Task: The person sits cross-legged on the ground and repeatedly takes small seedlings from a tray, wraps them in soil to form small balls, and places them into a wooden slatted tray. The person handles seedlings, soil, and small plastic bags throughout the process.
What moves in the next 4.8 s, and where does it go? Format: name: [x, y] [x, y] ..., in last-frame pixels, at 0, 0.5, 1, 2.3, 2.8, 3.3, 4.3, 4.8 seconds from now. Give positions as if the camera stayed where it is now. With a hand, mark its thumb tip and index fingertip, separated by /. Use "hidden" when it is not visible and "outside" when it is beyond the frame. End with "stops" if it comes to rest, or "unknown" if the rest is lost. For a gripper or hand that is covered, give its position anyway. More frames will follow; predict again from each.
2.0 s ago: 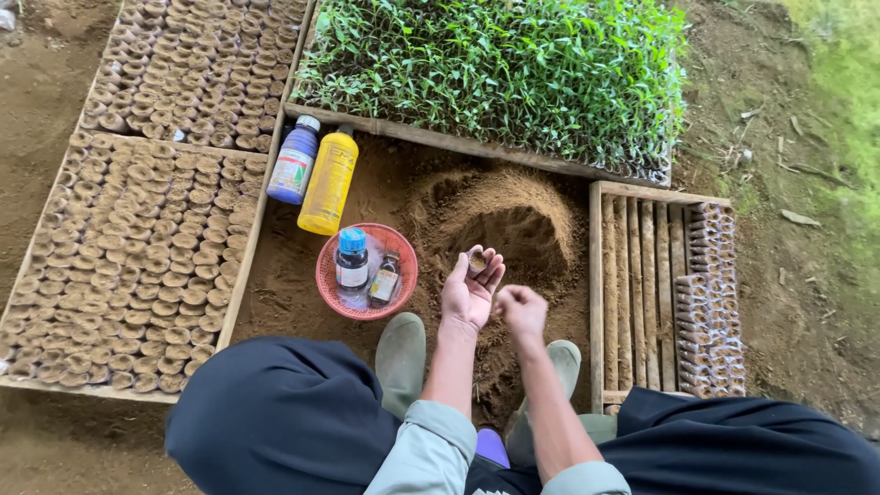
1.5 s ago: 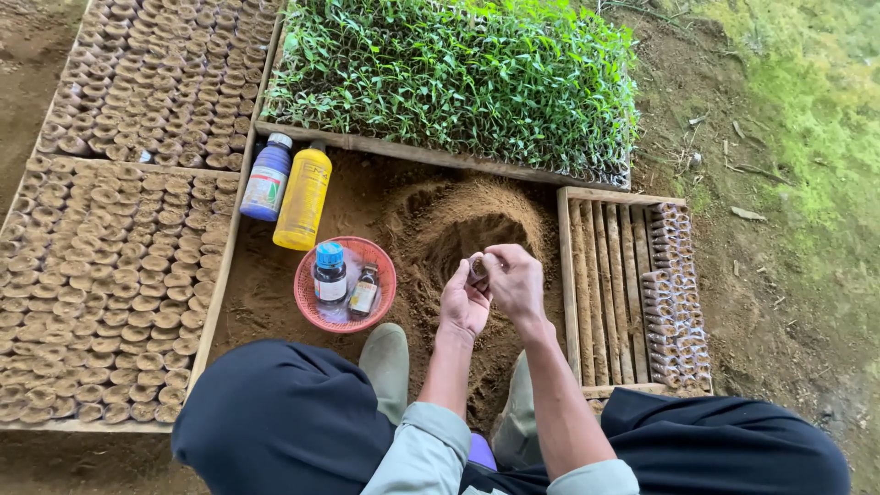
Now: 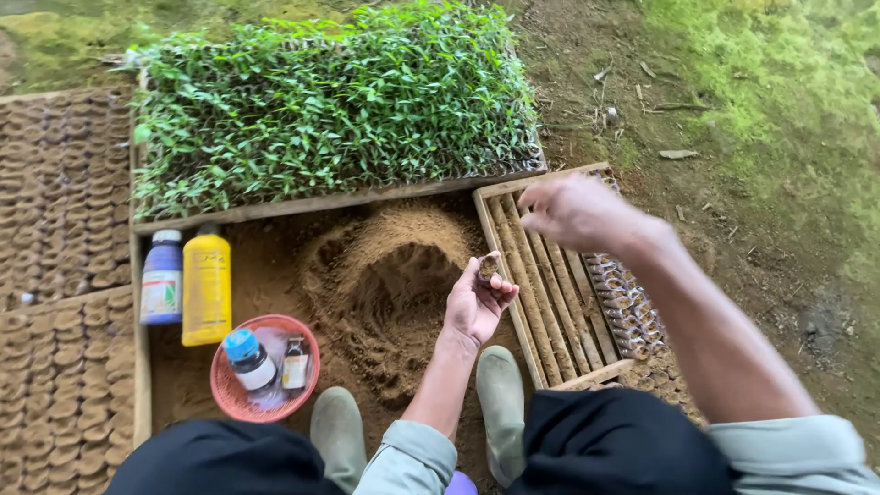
small soil-filled plastic bag: [488, 269] [519, 268] [581, 248] [570, 248] stops
left hand: [469, 257]/[493, 253] [506, 252]/[522, 264] [551, 262]/[544, 251] [458, 302]/[460, 301] [371, 332]/[365, 311] [334, 354]/[334, 352] [311, 360]/[331, 344] [294, 365]/[313, 354]
right hand: [525, 219]/[519, 207] [523, 253]/[518, 250] [582, 242]/[582, 237] [488, 296]/[487, 291] [439, 327]/[443, 330] [450, 206]/[456, 183] [251, 353]/[256, 354] [244, 359]/[249, 360]

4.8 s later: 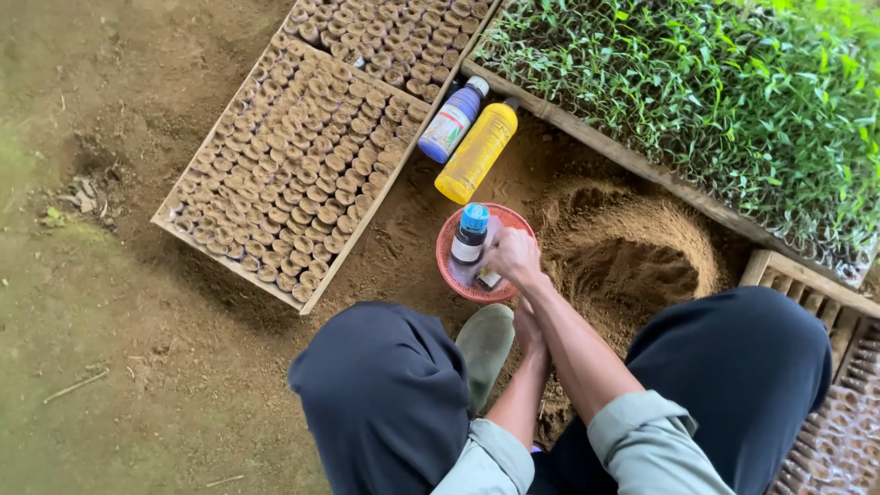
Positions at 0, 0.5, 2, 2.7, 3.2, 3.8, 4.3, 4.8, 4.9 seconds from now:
small clear plastic bag: hidden [512, 258] [525, 271] [635, 303] [701, 333] [679, 323] [681, 342] stops
left hand: [538, 293]/[548, 294] [544, 301]/[545, 301] [541, 293]/[544, 292] [590, 295]/[599, 301] [677, 326]/[676, 313] [680, 323]/[680, 321] [678, 334]/[689, 332] [668, 327]/[671, 313] [656, 322]/[655, 305]
right hand: [493, 251]/[491, 254] [521, 259]/[516, 260] [530, 269]/[528, 262] [645, 307]/[637, 310] [708, 338]/[693, 348] [709, 341]/[688, 339] [699, 351]/[689, 341] [682, 350]/[682, 350] [685, 348]/[684, 350]

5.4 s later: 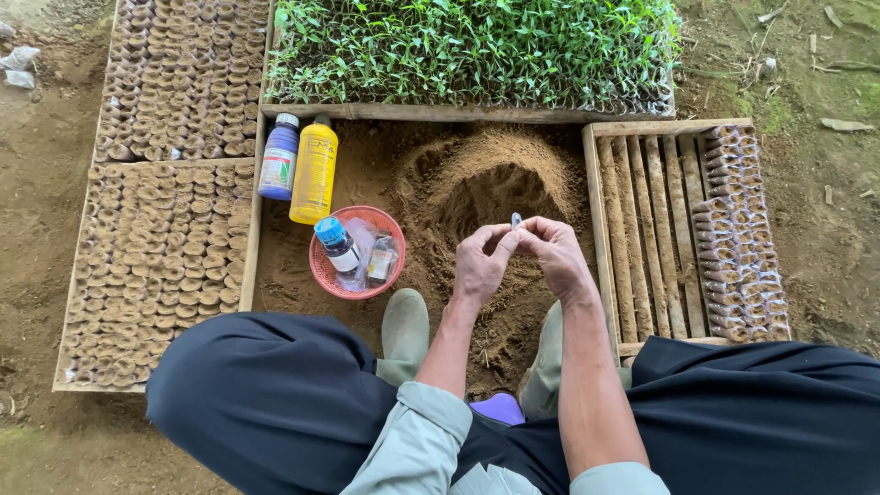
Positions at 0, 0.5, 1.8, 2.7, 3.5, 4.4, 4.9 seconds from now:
small clear plastic bag: [516, 223] [503, 231] [471, 238] [453, 237] [473, 234] [480, 238] [472, 233]
left hand: [517, 234]/[514, 230] [491, 232]/[494, 239] [463, 240]/[465, 244] [450, 242]/[453, 244] [474, 243]/[475, 246] [483, 245]/[485, 248] [466, 227]/[475, 225]
right hand: [511, 231]/[513, 233] [514, 232]/[512, 237] [480, 236]/[479, 240] [478, 284]/[470, 279] [488, 228]/[482, 226] [482, 243]/[482, 240] [477, 232]/[477, 230]

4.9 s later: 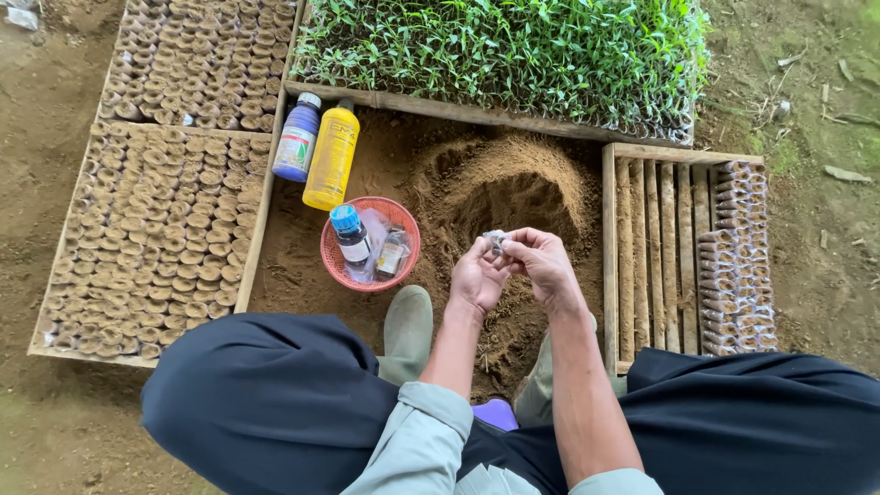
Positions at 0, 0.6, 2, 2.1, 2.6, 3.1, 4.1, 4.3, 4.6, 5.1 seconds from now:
small clear plastic bag: [495, 243] [494, 245] [500, 254] [503, 256] [499, 250] [503, 247] [475, 245] [470, 242] [475, 244] [489, 247]
left hand: [488, 236]/[497, 235] [492, 236]/[499, 234] [490, 243]/[493, 246] [493, 244]/[497, 245] [488, 243]/[493, 242] [491, 244]/[497, 241] [464, 240]/[471, 235] [453, 236]/[462, 231] [460, 234]/[468, 231] [480, 240]/[486, 236]
right hand: [502, 244]/[502, 242] [504, 260]/[502, 249] [512, 248]/[511, 247] [515, 247]/[514, 246] [500, 259]/[500, 245] [499, 253]/[500, 249] [495, 271]/[508, 271] [460, 303]/[484, 289] [478, 291]/[477, 288] [516, 247]/[510, 243]

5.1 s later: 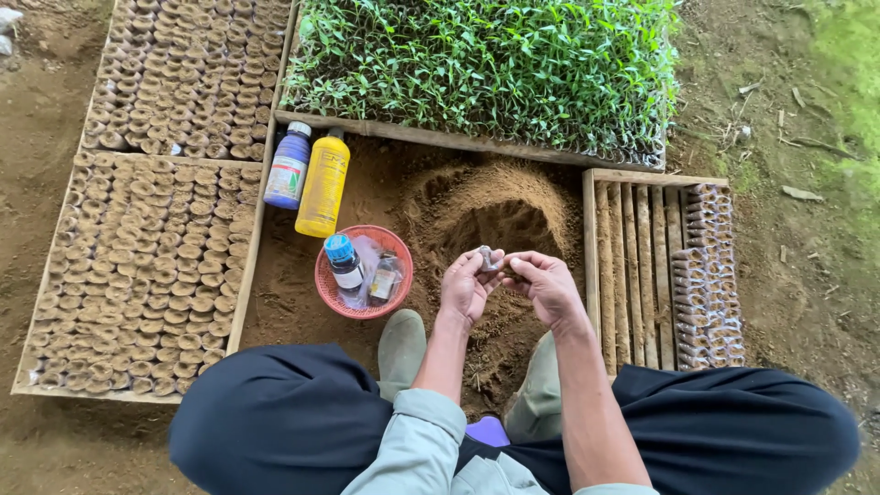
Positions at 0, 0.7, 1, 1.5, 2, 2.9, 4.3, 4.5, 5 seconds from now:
small clear plastic bag: [485, 260] [496, 263] [495, 263] [493, 260] [492, 269] [464, 254] [481, 252] stops
left hand: [477, 252]/[482, 249] [487, 258]/[492, 253] [485, 260]/[490, 254] [483, 257]/[486, 249] [479, 257]/[491, 264] [453, 249]/[464, 247] [470, 245]/[481, 240] stops
right hand: [514, 260]/[509, 256] [522, 267]/[506, 255] [516, 268]/[498, 256] [493, 273]/[497, 269] [498, 273]/[501, 271] [458, 278]/[458, 274] [501, 250]/[492, 240] [501, 254]/[488, 245] [495, 252]/[481, 244]

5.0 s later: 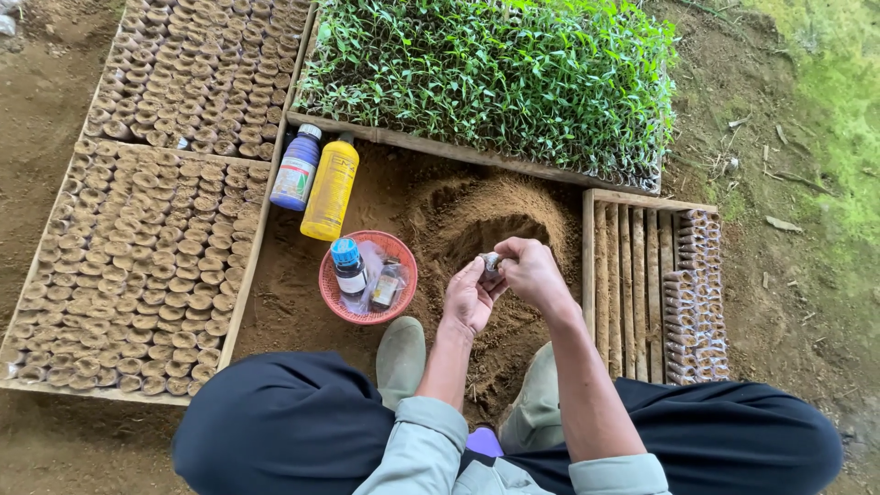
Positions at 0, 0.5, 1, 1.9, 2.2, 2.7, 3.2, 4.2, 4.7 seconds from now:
small clear plastic bag: [492, 267] [488, 265] [478, 270] [469, 258] [471, 259] [486, 261] [490, 265] stops
left hand: [478, 258]/[489, 256] [474, 257]/[486, 255] [465, 259]/[476, 254] [452, 252]/[470, 246] [454, 251]/[470, 247] [469, 252]/[484, 249] [475, 253]/[489, 250] stops
right hand: [505, 265]/[490, 256] [492, 283]/[493, 278] [505, 267]/[507, 258] [461, 308]/[463, 302] [489, 295]/[489, 284] [503, 259]/[496, 252] [503, 265]/[491, 259] [488, 279]/[492, 271] [494, 281]/[495, 275]

